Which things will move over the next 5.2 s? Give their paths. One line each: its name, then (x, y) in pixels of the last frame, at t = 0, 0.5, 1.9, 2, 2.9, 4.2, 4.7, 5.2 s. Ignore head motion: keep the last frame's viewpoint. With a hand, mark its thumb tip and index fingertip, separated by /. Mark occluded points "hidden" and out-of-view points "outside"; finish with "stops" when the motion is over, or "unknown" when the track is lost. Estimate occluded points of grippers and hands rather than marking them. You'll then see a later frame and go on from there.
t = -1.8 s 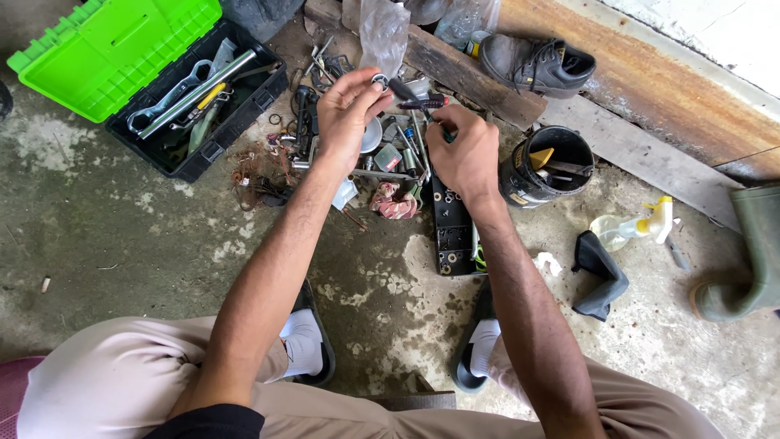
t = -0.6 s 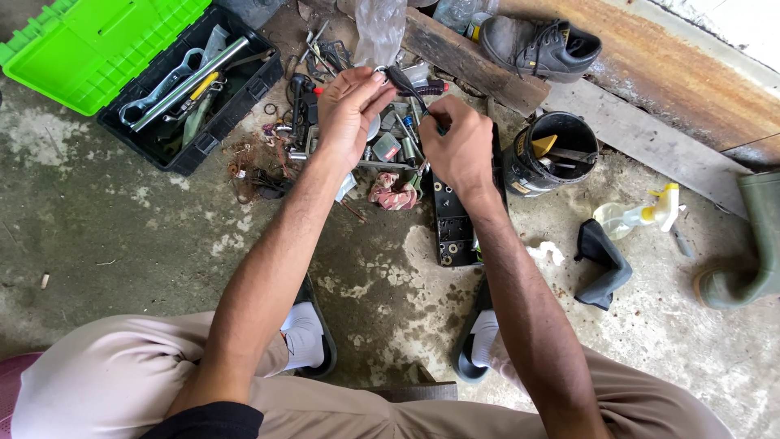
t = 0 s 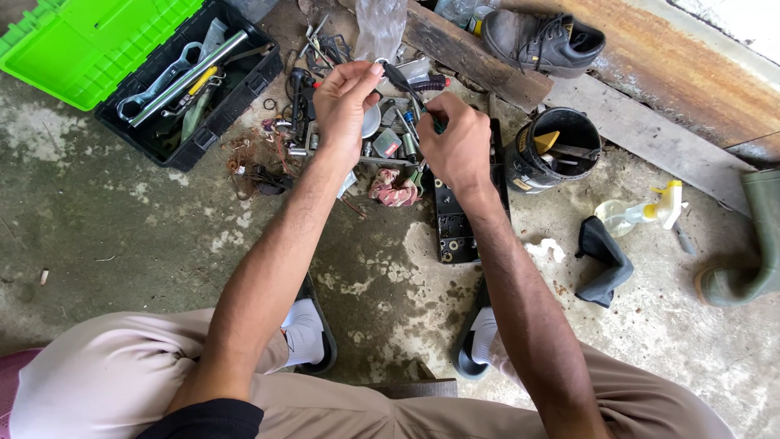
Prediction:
small round silver metal part: (380, 66) (381, 67) (391, 82) (393, 83) (395, 91) (348, 120) hidden hidden
black brush with teal handle: (424, 107) (435, 109) (442, 105) (449, 109) (456, 116) (395, 232) stops
red and white patterned rag: (394, 188) (394, 188) (394, 188) (394, 188) (394, 188) (365, 153) (368, 99) (408, 98)
left hand: (380, 71)/(371, 69) (381, 70)/(370, 68) (396, 89)/(375, 59) (396, 94)/(371, 54) (396, 97)/(379, 58) (349, 120)/(345, 113) (365, 92)/(362, 85) (390, 96)/(390, 85)
right hand: (431, 115)/(427, 111) (437, 112)/(434, 103) (445, 119)/(438, 114) (451, 115)/(444, 109) (456, 125)/(455, 115) (367, 135)/(367, 143) (374, 94)/(374, 79) (412, 83)/(410, 76)

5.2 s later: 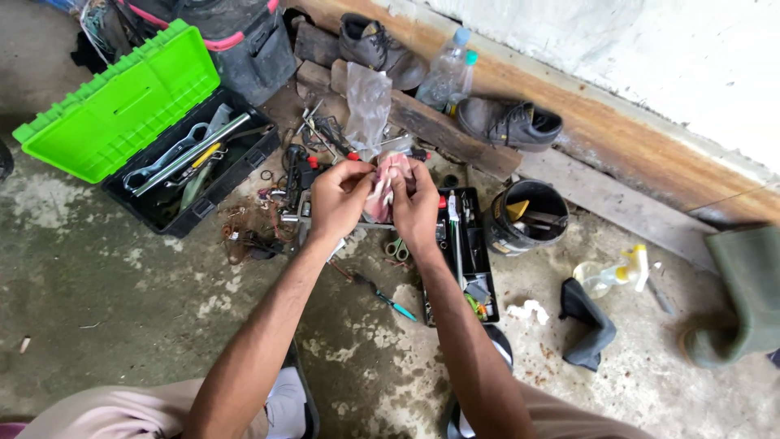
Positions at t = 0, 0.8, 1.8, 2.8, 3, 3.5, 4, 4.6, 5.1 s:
red and white patterned rag: (389, 184) (392, 190) (386, 192) (382, 193) (394, 204) (433, 224) (506, 245) (516, 253) (476, 249)
left hand: (375, 177)/(375, 168) (394, 165)/(395, 153) (393, 156)/(391, 142) (386, 162)/(392, 135) (404, 166)/(397, 147) (444, 182)/(446, 175) (502, 206)/(508, 201) (516, 223)/(519, 218) (480, 214)/(484, 209)
right hand: (394, 167)/(392, 161) (411, 155)/(402, 141) (406, 152)/(400, 142) (403, 159)/(402, 161) (424, 155)/(413, 158) (444, 179)/(437, 197) (511, 202)/(501, 218) (526, 206)/(512, 224) (490, 198)/(484, 212)

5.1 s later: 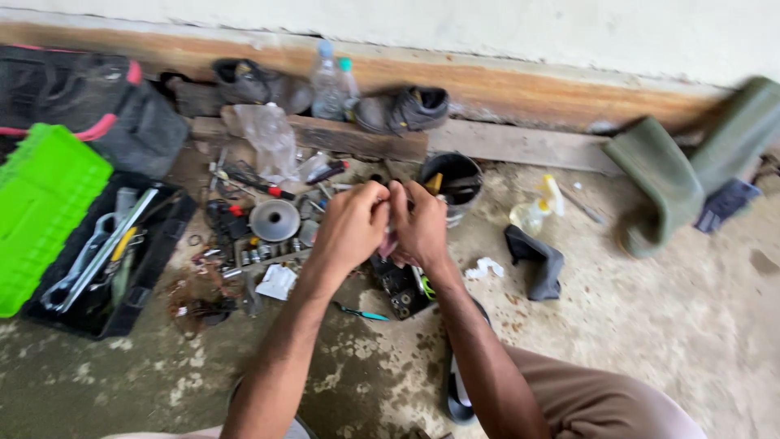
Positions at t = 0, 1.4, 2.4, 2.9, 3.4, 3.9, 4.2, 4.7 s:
red and white patterned rag: (389, 237) (249, 270) (225, 284) (227, 270) (250, 260) (231, 267) (250, 271) (239, 275)
left hand: (386, 204)/(388, 197) (204, 251)/(201, 238) (202, 242)/(201, 238) (190, 239)/(193, 237) (240, 246)/(240, 247) (202, 236)/(208, 238) (219, 245)/(230, 246) (205, 250)/(219, 254)
right hand: (393, 186)/(394, 200) (225, 215)/(245, 236) (189, 251)/(193, 257) (214, 244)/(208, 237) (222, 224)/(225, 232) (215, 240)/(213, 240) (235, 220)/(239, 241) (222, 228)/(225, 247)

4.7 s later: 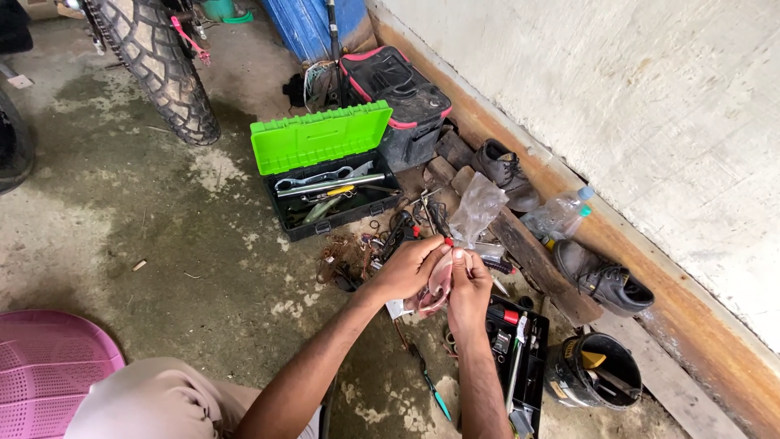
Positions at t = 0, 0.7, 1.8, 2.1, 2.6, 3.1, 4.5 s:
small round silver metal part: hidden hidden hidden hidden (463, 259) hidden (486, 268)
red and white patterned rag: (436, 283) (442, 284) (453, 283) (454, 286) (467, 291) (475, 281) (487, 286)
left hand: (444, 251)/(447, 261) (446, 252)/(450, 259) (465, 253)/(472, 251) (461, 250)/(468, 258) (456, 251)/(456, 267) (468, 258)/(473, 272) (482, 272)/(487, 263)
right hand: (458, 247)/(447, 259) (461, 246)/(450, 254) (475, 244)/(465, 247) (469, 247)/(465, 243) (497, 252)/(488, 252) (479, 253)/(480, 247) (503, 252)/(505, 246)

